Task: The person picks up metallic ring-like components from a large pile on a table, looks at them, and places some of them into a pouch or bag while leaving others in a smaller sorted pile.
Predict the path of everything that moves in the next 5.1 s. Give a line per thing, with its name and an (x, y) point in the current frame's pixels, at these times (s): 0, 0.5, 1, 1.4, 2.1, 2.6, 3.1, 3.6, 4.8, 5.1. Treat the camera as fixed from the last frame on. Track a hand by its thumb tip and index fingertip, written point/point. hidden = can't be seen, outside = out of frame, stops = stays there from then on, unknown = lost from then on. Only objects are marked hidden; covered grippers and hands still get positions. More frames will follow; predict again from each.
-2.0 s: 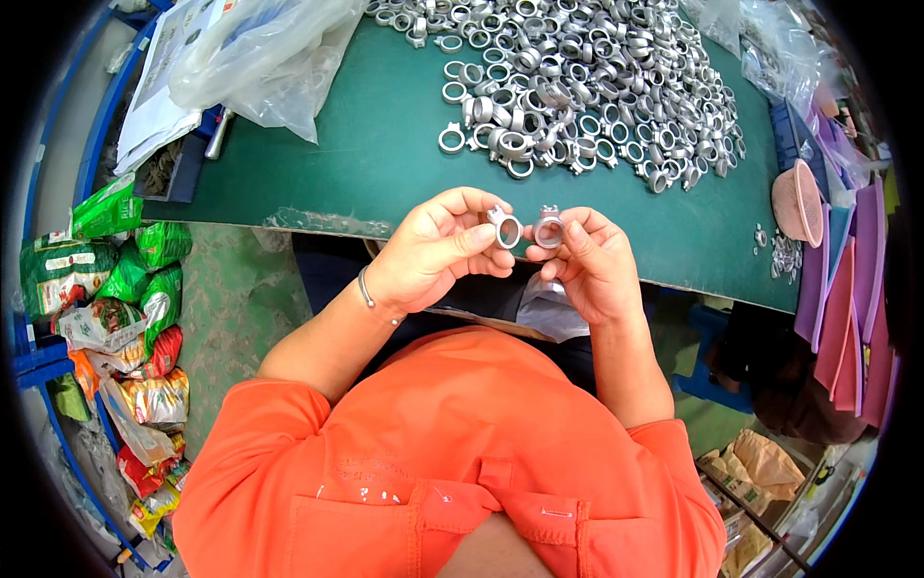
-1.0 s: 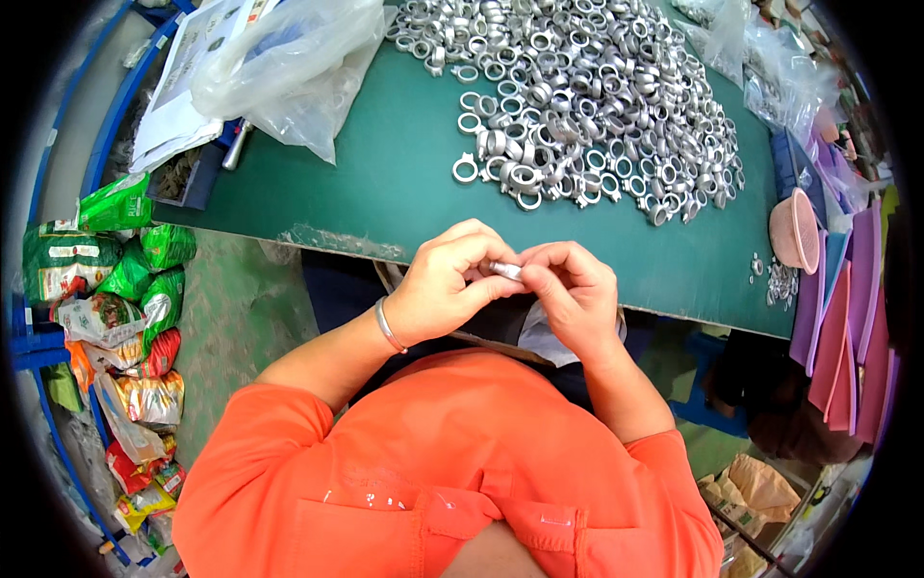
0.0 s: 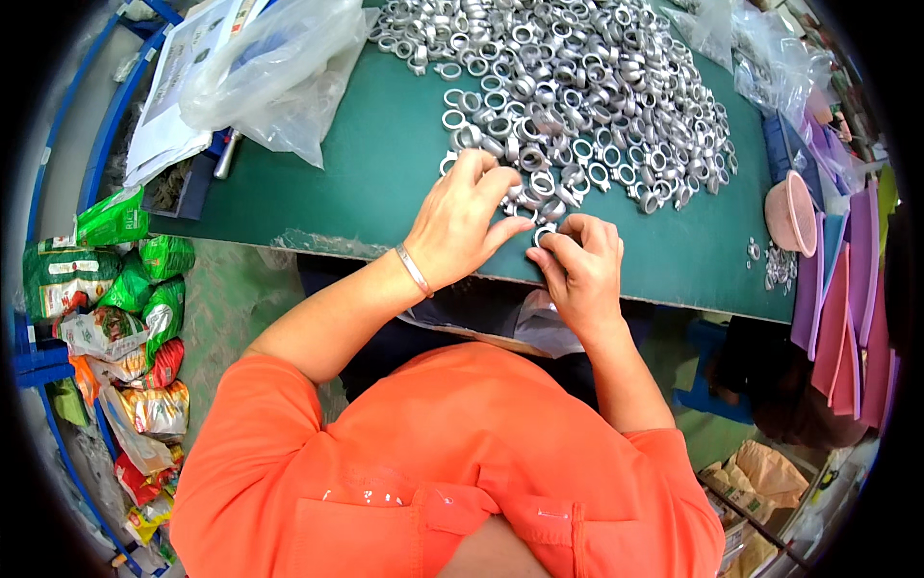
silver metal ring: (546, 236) (561, 250) (572, 255) (570, 268) hidden hidden hidden hidden hidden hidden
silver metal ring: hidden hidden (518, 194) (532, 272) (450, 165) (383, 88) hidden hidden hidden hidden
silver metal ring: hidden (558, 222) (558, 222) (558, 222) (558, 224) (564, 217) (553, 236) (558, 257) hidden hidden
silver metal ring: hidden hidden hidden hidden hidden hidden hidden hidden (501, 211) (490, 242)
silver metal ring: hidden hidden hidden hidden hidden hidden hidden hidden (527, 246) (561, 257)
left hand: (522, 218)/(517, 182) (532, 215)/(525, 204) (509, 217)/(509, 208) (505, 268)/(529, 249) (494, 275)/(507, 261) (376, 113)/(360, 85) (424, 132)/(424, 114) (501, 233)/(506, 223) (502, 216)/(500, 198) (489, 232)/(501, 226)
right hand: (534, 255)/(549, 243) (556, 266)/(571, 256) (565, 273)/(587, 253) (584, 273)/(579, 246) (562, 246)/(564, 232) (549, 230)/(567, 223) (555, 255)/(565, 247) (570, 268)/(574, 239) (524, 262)/(538, 247) (559, 253)/(559, 242)

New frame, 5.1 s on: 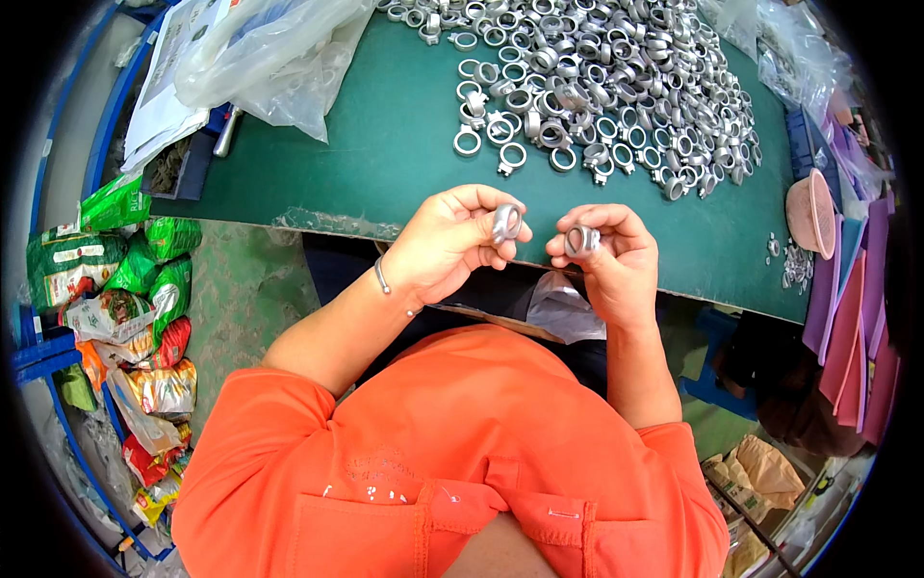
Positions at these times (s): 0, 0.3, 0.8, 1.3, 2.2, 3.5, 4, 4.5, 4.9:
silver metal ring: (505, 223) (505, 292) hidden hidden hidden hidden hidden hidden hidden
silver metal ring: (580, 241) (524, 289) hidden hidden hidden hidden hidden hidden hidden
silver metal ring: (511, 156) (511, 156) (504, 213) (528, 221) (467, 170) hidden hidden hidden hidden
silver metal ring: (563, 158) (563, 158) (559, 208) (568, 220) hidden hidden hidden hidden hidden
silver metal ring: hidden hidden hidden hidden hidden (576, 216) (539, 284) hidden hidden
silver metal ring: hidden hidden hidden hidden hidden (521, 217) (483, 278) (458, 314) hidden
silver metal ring: hidden hidden hidden hidden hidden (550, 218) (550, 218) (549, 217) (549, 254)
left hand: (505, 212)/(517, 206) (501, 274)/(516, 267) (511, 222)/(511, 200) (517, 226)/(519, 200) (475, 199)/(465, 149) (509, 216)/(515, 199) (474, 272)/(484, 264) (448, 324)/(458, 316) (458, 322)/(458, 319)
right hand: (579, 237)/(579, 225) (551, 281)/(536, 282) (543, 234)/(567, 206) (552, 239)/(569, 206) (501, 160)/(505, 115) (578, 227)/(584, 216) (548, 295)/(533, 292) (557, 245)/(559, 223) (548, 274)/(557, 264)

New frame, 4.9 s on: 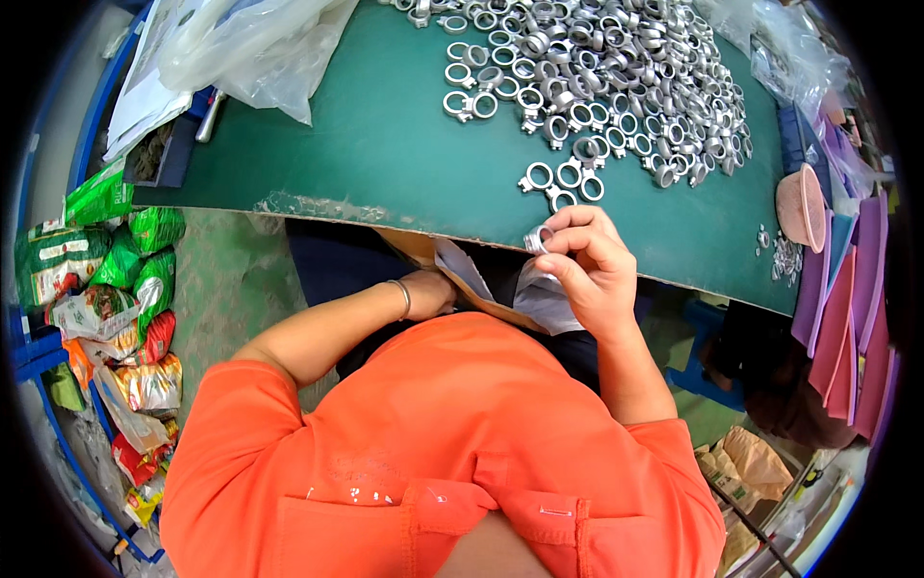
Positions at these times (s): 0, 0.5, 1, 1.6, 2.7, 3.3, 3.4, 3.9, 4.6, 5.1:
silver metal ring: (539, 240) (518, 277) (557, 231) (509, 269) hidden hidden hidden hidden hidden hidden
silver metal ring: (539, 176) (539, 176) (539, 176) (509, 194) hidden hidden hidden hidden hidden hidden
silver metal ring: (569, 175) (569, 175) (569, 175) (569, 175) (552, 177) (538, 217) (525, 234) hidden hidden hidden
silver metal ring: (586, 149) (586, 149) (586, 149) (586, 149) (593, 150) (597, 219) (594, 223) hidden hidden hidden
left hand: (443, 312)/(443, 308) (461, 294)/(459, 281) (491, 290)/(493, 283) (505, 198)/(504, 181) (539, 207)/(549, 180) (521, 231)/(537, 196) (511, 251)/(530, 212) (461, 207)/(477, 168) (500, 181)/(502, 160) (492, 295)/(497, 279)
right hand: (537, 261)/(546, 251) (541, 271)/(538, 257) (559, 245)/(569, 236) (534, 267)/(528, 249) (584, 165)/(598, 146) (586, 207)/(587, 197) (588, 209)/(585, 198) (516, 291)/(508, 273) (500, 309)/(502, 285) (514, 93)/(521, 63)

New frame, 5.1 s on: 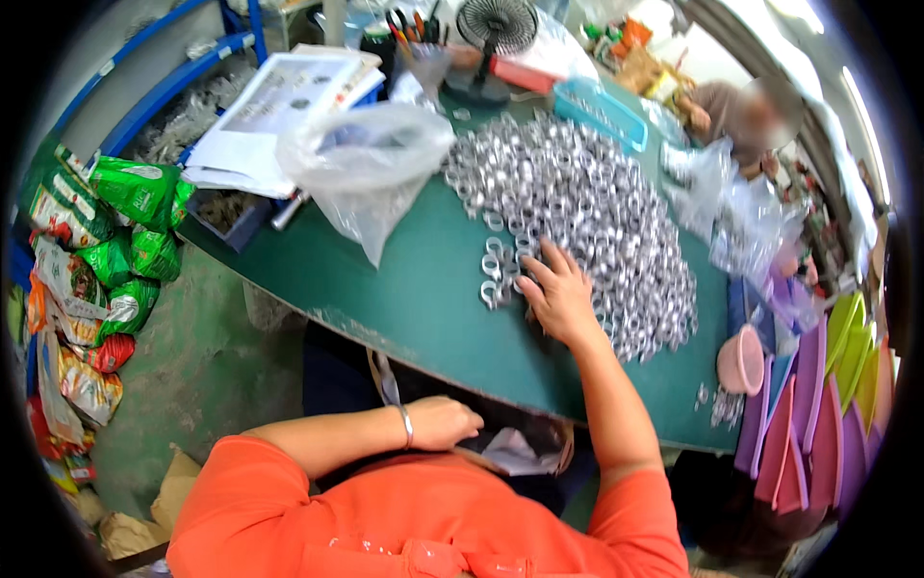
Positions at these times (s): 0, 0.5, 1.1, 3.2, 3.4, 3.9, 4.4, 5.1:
silver metal ring: hidden hidden (496, 358) (490, 382) (488, 378) hidden hidden hidden
silver metal ring: hidden hidden hidden hidden hidden (524, 376) (510, 373) (496, 387)
silver metal ring: hidden hidden hidden hidden hidden (545, 374) (524, 390) (540, 393)
left hand: (470, 436)/(474, 425) (435, 459)/(428, 458) (494, 371)/(493, 358) (477, 396)/(484, 364) (475, 395)/(481, 361) (396, 160)/(400, 148) (503, 388)/(503, 376) (499, 398)/(505, 384)
right hand: (521, 285)/(530, 262) (517, 366)/(528, 335) (536, 382)/(551, 380) (525, 399)/(529, 381) (524, 388)/(530, 373) (568, 391)/(574, 383) (513, 405)/(531, 393) (547, 388)/(542, 379)

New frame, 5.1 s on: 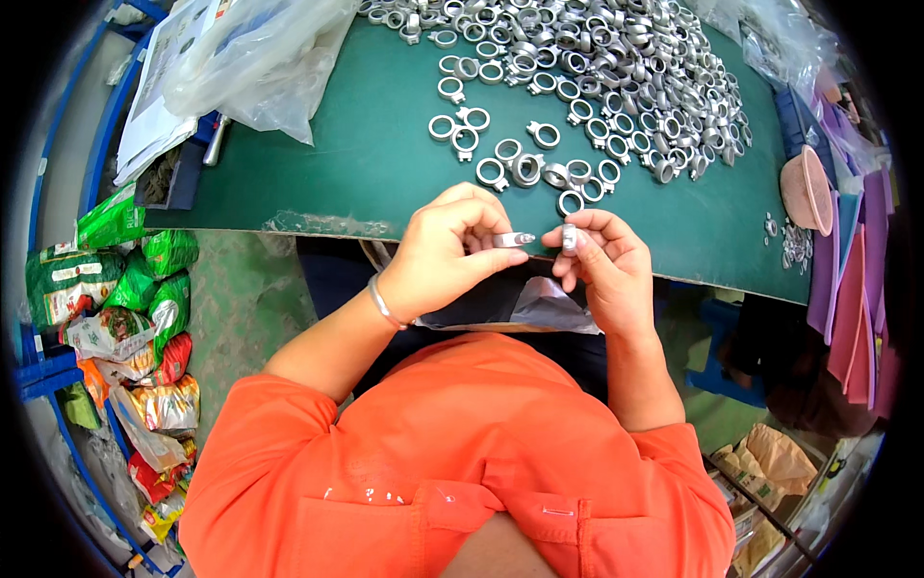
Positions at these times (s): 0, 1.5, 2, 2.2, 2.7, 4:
silver metal ring: (491, 172) (503, 226) hidden hidden hidden hidden
silver metal ring: (570, 204) (574, 241) hidden hidden hidden hidden
silver metal ring: (525, 169) (525, 169) (529, 165) (530, 181) (497, 184) hidden
silver metal ring: (556, 175) (556, 175) (561, 173) (565, 180) (524, 275) hidden
silver metal ring: hidden hidden hidden hidden (520, 153) (475, 169)
left hand: (513, 255)/(516, 234) (483, 225)/(506, 202) (530, 171)/(522, 147) (518, 177)/(520, 163) (493, 182)/(491, 176) (451, 147)/(467, 160)
right hand: (576, 230)/(567, 218) (574, 239)/(564, 213) (561, 179)/(570, 156) (571, 186)/(573, 168) (533, 268)/(515, 253) (518, 250)/(523, 261)

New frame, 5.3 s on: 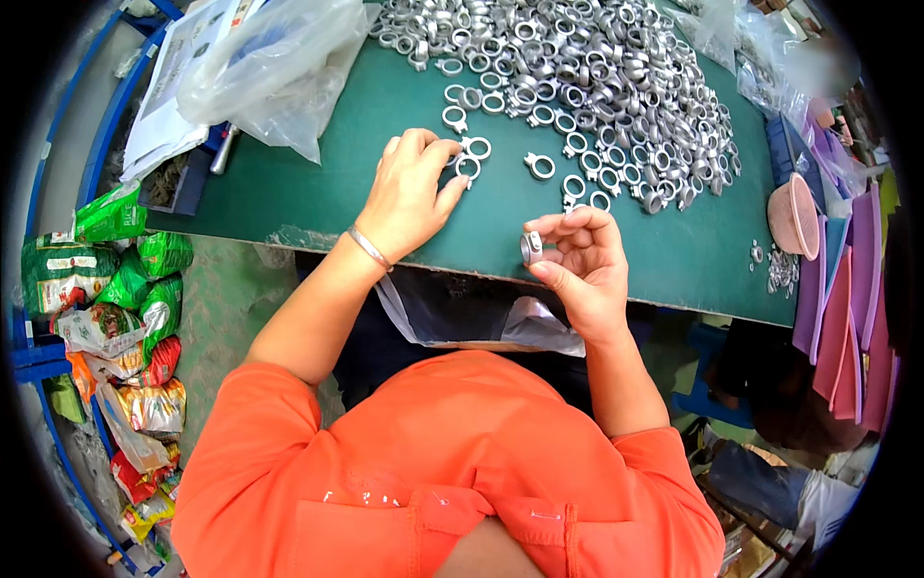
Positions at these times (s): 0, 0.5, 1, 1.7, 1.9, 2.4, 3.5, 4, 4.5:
silver metal ring: (466, 168) (502, 207) hidden hidden hidden hidden hidden hidden hidden
silver metal ring: hidden (579, 216) (561, 249) hidden hidden hidden hidden hidden hidden
silver metal ring: hidden hidden (474, 187) (475, 189) (484, 200) (494, 246) hidden hidden hidden
silver metal ring: (573, 186) (573, 186) (573, 186) (573, 187) (569, 200) (541, 251) hidden hidden hidden
silver metal ring: (478, 147) (478, 147) (478, 147) (478, 147) (478, 147) (478, 147) (503, 199) hidden hidden
silver metal ring: (541, 166) (541, 166) (541, 166) (541, 166) (541, 166) (541, 166) (541, 204) hidden hidden
silver metal ring: (455, 117) (455, 117) (455, 117) (455, 117) (455, 117) (455, 117) (455, 117) (456, 116) (461, 201)
left hand: (457, 176)/(454, 154) (510, 224)/(510, 197) (496, 241)/(499, 217) (477, 215)/(482, 181) (480, 216)/(486, 190) (478, 256)/(495, 226) (479, 195)/(499, 205) (447, 130)/(447, 81) (457, 222)/(469, 184)
right hand: (535, 270)/(563, 223) (573, 229)/(587, 215) (573, 249)/(569, 225) (568, 216)/(575, 190) (559, 215)/(575, 188) (539, 268)/(555, 231) (552, 209)/(531, 186) (596, 176)/(617, 152) (498, 222)/(503, 189)

